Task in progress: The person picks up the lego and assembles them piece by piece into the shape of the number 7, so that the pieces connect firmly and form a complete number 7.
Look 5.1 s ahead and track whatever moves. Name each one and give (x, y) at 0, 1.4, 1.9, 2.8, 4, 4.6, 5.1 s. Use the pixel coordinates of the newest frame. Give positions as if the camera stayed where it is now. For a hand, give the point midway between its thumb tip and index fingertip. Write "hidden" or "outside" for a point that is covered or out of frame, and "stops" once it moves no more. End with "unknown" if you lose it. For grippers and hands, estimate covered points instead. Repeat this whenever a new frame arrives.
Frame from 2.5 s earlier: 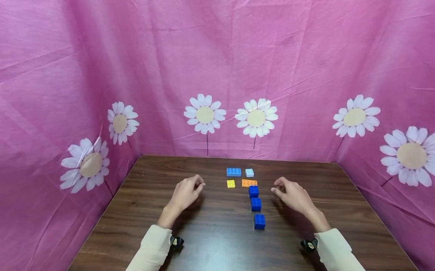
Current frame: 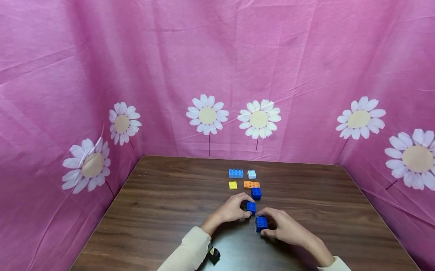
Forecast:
dark blue square lego brick: (262, 224) (263, 204) (258, 199) (247, 192) (242, 200) stops
dark blue square lego brick: (251, 209) (243, 209) (243, 209) (242, 208) (242, 211) stops
left hand: (258, 211) (250, 214) (250, 213) (249, 212) stops
right hand: (264, 227) (265, 205) (260, 202) (248, 195) (244, 202) (244, 207) (244, 207)

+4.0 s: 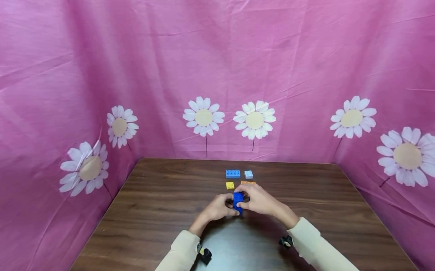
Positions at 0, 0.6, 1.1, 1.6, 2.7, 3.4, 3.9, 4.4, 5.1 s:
left hand: (244, 212) (243, 211) (243, 211) (243, 211) (243, 212) (244, 211) (243, 211) (242, 209) (244, 202)
right hand: (241, 202) (240, 206) (241, 206) (241, 206) (241, 206) (241, 206) (244, 202) (259, 190) (255, 193)

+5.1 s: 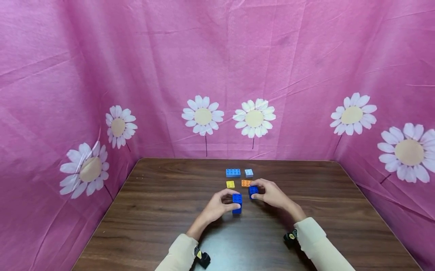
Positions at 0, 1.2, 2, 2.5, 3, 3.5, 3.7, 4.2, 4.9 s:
dark blue square lego brick: (254, 192) (254, 193) (254, 192) (255, 189) (253, 187) (251, 184) (248, 184) (245, 185) (239, 188)
right hand: (256, 192) (255, 194) (255, 192) (256, 189) (254, 188) (251, 186) (249, 186) (245, 187) (240, 193)

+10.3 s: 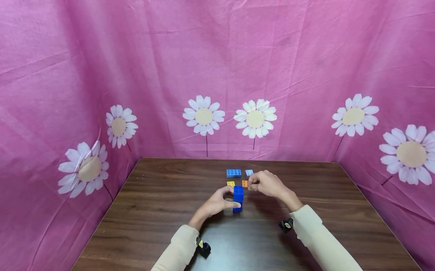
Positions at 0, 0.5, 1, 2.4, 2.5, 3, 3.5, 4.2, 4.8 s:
dark blue square lego brick: (239, 201) (238, 201) (242, 202) (245, 201) (246, 201) (248, 199) (250, 198) stops
dark blue square lego brick: (237, 209) (238, 209) (240, 209) (243, 208) (244, 208) (247, 206) (249, 204) stops
dark blue square lego brick: (239, 193) (239, 193) (242, 193) (246, 192) (246, 192) (250, 190) (252, 191) stops
left hand: (243, 203) (243, 203) (246, 203) (251, 195) (252, 195) (255, 192) (257, 189) (259, 187) (260, 188)
right hand: (254, 189) (257, 183) (256, 188) (252, 179) (251, 179) (251, 180) (253, 183) (258, 184) (259, 183)

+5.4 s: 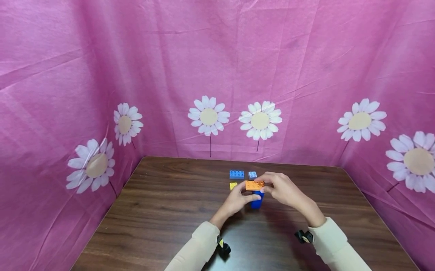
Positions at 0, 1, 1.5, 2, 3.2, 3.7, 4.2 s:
dark blue square lego brick: (258, 199) (258, 199) (257, 199) (261, 199) (266, 199) stops
dark blue square lego brick: (256, 205) (255, 205) (255, 205) (259, 205) (265, 205) stops
dark blue square lego brick: (259, 193) (259, 193) (259, 193) (263, 193) (268, 193) stops
orange rectangular lego brick: (255, 185) (255, 185) (255, 185) (258, 185) (265, 184) stops
left hand: (264, 191) (264, 191) (265, 191) (268, 190) (274, 192) (243, 186) (233, 174)
right hand: (264, 187) (264, 187) (264, 187) (267, 187) (274, 186) (249, 201) (239, 195)

